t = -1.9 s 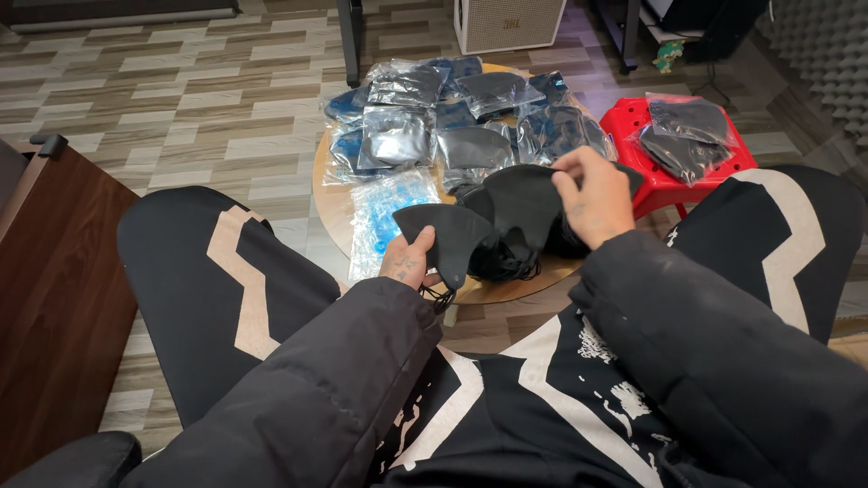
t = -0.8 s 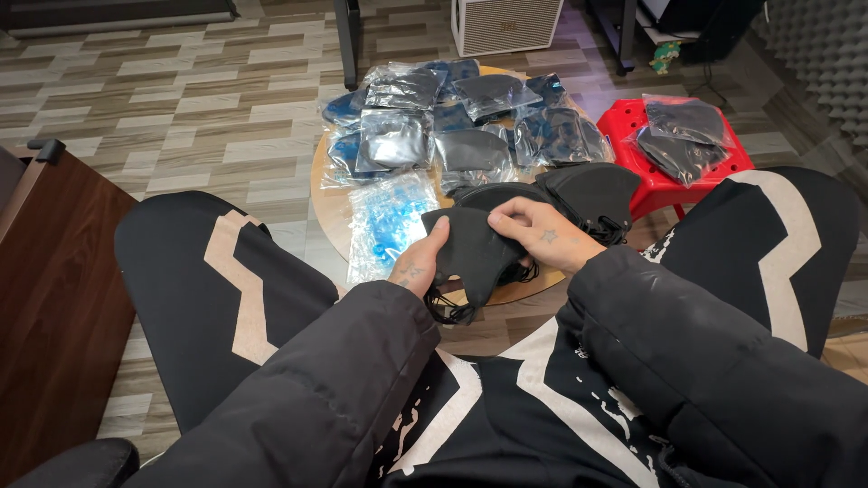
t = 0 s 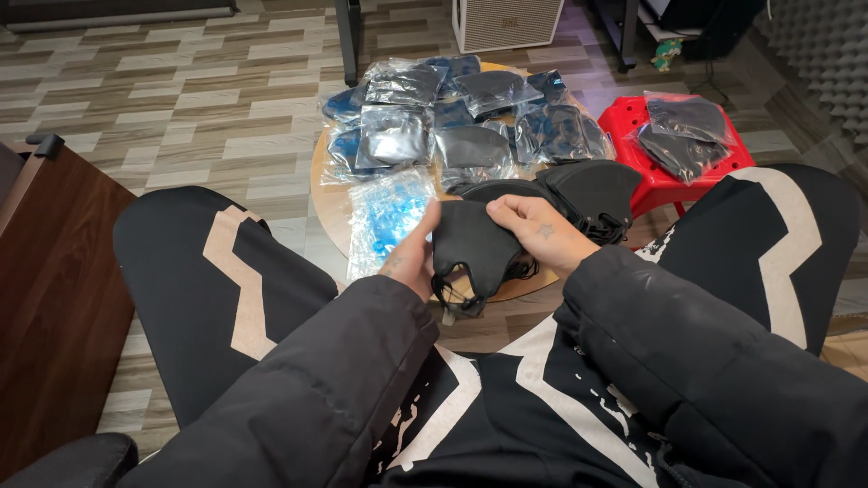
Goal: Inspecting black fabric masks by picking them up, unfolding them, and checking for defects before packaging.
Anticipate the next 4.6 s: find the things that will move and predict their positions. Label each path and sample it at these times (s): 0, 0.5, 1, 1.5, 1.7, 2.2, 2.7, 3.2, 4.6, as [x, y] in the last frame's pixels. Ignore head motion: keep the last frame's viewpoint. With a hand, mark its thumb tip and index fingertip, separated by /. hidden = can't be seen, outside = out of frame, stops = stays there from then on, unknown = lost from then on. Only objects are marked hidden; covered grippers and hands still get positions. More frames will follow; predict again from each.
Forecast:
stack of black fabric masks: [472, 241] [440, 237] [444, 240] [434, 232] [435, 227] [458, 237] [466, 237] [465, 239] [444, 238]
black fabric mask: [472, 240] [440, 236] [444, 238] [433, 231] hidden hidden hidden hidden hidden
black fabric mask: hidden [502, 204] [502, 204] [522, 206] [469, 242] [466, 236] [466, 235] [465, 237] [444, 237]
left hand: [446, 206]/[458, 214] [417, 231]/[410, 240] [428, 228]/[414, 237] [418, 221]/[407, 229] [425, 215]/[412, 221] [425, 206]/[432, 230] [416, 193]/[439, 191] [419, 201]/[443, 201] [420, 229]/[410, 234]
right hand: [489, 207]/[482, 227] [516, 212]/[527, 188] [529, 209]/[544, 185] [556, 180]/[554, 180] [499, 223]/[490, 216] [491, 214]/[496, 211] [489, 209]/[483, 225] [484, 209]/[478, 226] [530, 192]/[541, 183]

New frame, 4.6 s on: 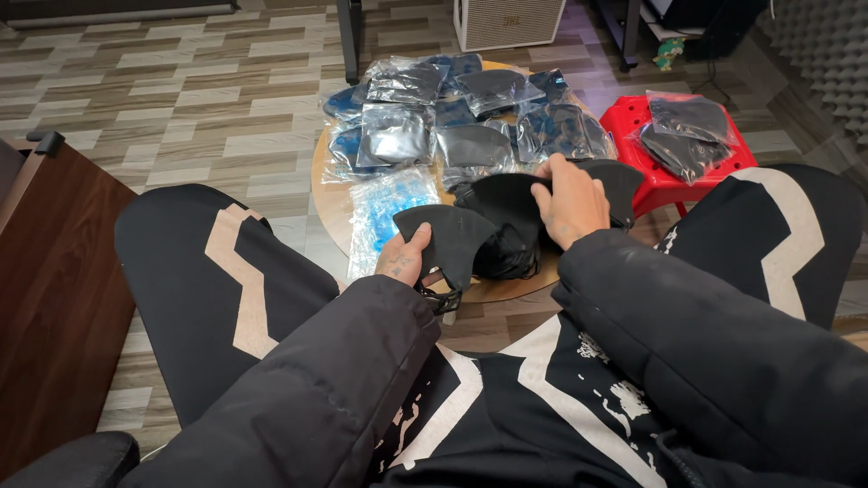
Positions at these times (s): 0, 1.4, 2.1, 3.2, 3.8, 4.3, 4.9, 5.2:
stack of black fabric masks: [448, 237] [463, 239] [466, 235] [448, 233] [437, 227] [454, 234] [468, 237] [467, 233]
black fabric mask: [509, 199] [469, 238] [466, 232] [448, 232] [437, 226] hidden hidden hidden
black fabric mask: hidden hidden hidden [507, 204] [533, 193] [466, 233] [476, 235] [467, 230]
left hand: [423, 227]/[413, 233] [442, 207]/[439, 225] [427, 193]/[444, 188] [432, 223]/[415, 228] [419, 219]/[406, 224] [445, 216]/[437, 217] [449, 204]/[446, 215] [418, 192]/[443, 182]
right hand: [534, 191]/[545, 183] [481, 215]/[487, 211] [484, 210]/[478, 227] [535, 202]/[547, 182] [565, 175]/[566, 165] [492, 212]/[501, 208] [487, 206]/[488, 222] [489, 203]/[482, 228]

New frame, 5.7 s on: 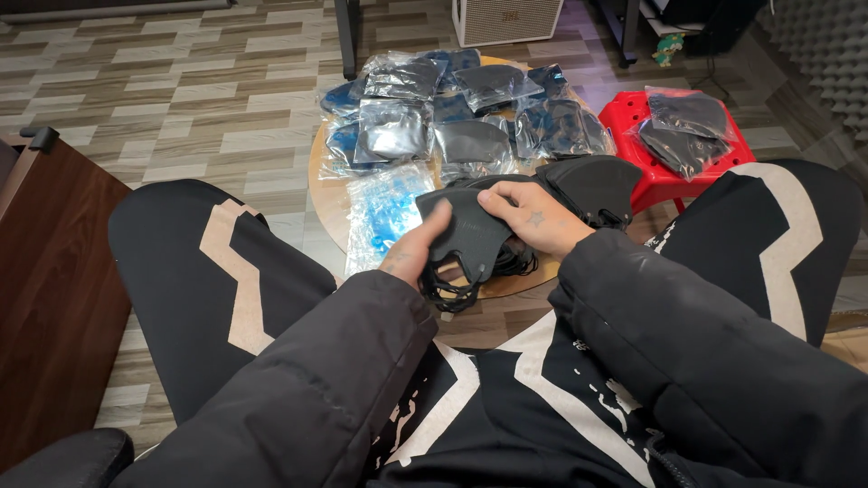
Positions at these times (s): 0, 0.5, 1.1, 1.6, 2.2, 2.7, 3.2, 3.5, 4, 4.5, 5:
stack of black fabric masks: [464, 232] [444, 231] [447, 233] [426, 223] [452, 232] [460, 229] [465, 223] [468, 225] [454, 231] stops
black fabric mask: [467, 230] [444, 230] [447, 231] [426, 221] hidden hidden hidden hidden hidden hidden hidden
black fabric mask: hidden [497, 200] [504, 196] [522, 210] [463, 232] [467, 229] [465, 220] [468, 223] [454, 228] stops
left hand: [462, 200]/[460, 218] [415, 225]/[406, 234] [427, 223]/[413, 230] [408, 215]/[398, 224] [444, 212]/[438, 212] [439, 203]/[433, 213] [415, 186]/[432, 173] [420, 189]/[439, 178] [430, 216]/[421, 220] [443, 215]/[423, 217] [436, 218]/[419, 220]
right hand: [479, 195]/[477, 215] [514, 207]/[531, 177] [529, 196]/[539, 176] [556, 175]/[549, 171] [492, 210]/[497, 209] [482, 205]/[490, 201] [486, 195]/[480, 212] [483, 198]/[479, 217] [492, 193]/[498, 202] [518, 212]/[533, 180] [526, 192]/[531, 181]

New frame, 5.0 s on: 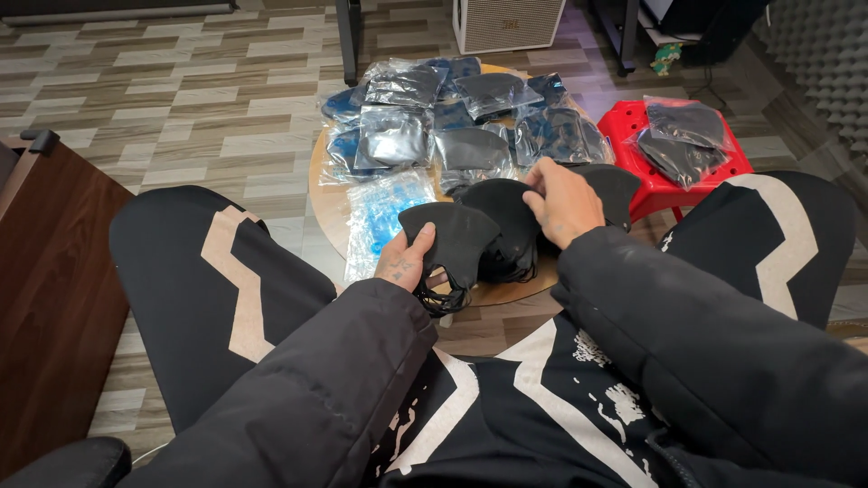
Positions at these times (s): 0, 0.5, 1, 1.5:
black fabric mask: [452, 235] [434, 223] hidden hidden
black fabric mask: [503, 206] [498, 265] [464, 240] [470, 242]
left hand: [437, 226]/[420, 227] [428, 220]/[413, 221] [447, 214]/[438, 214] [435, 213]/[451, 224]
right hand: [527, 200]/[532, 189] [501, 226]/[495, 231] [487, 218]/[491, 206] [485, 210]/[481, 222]

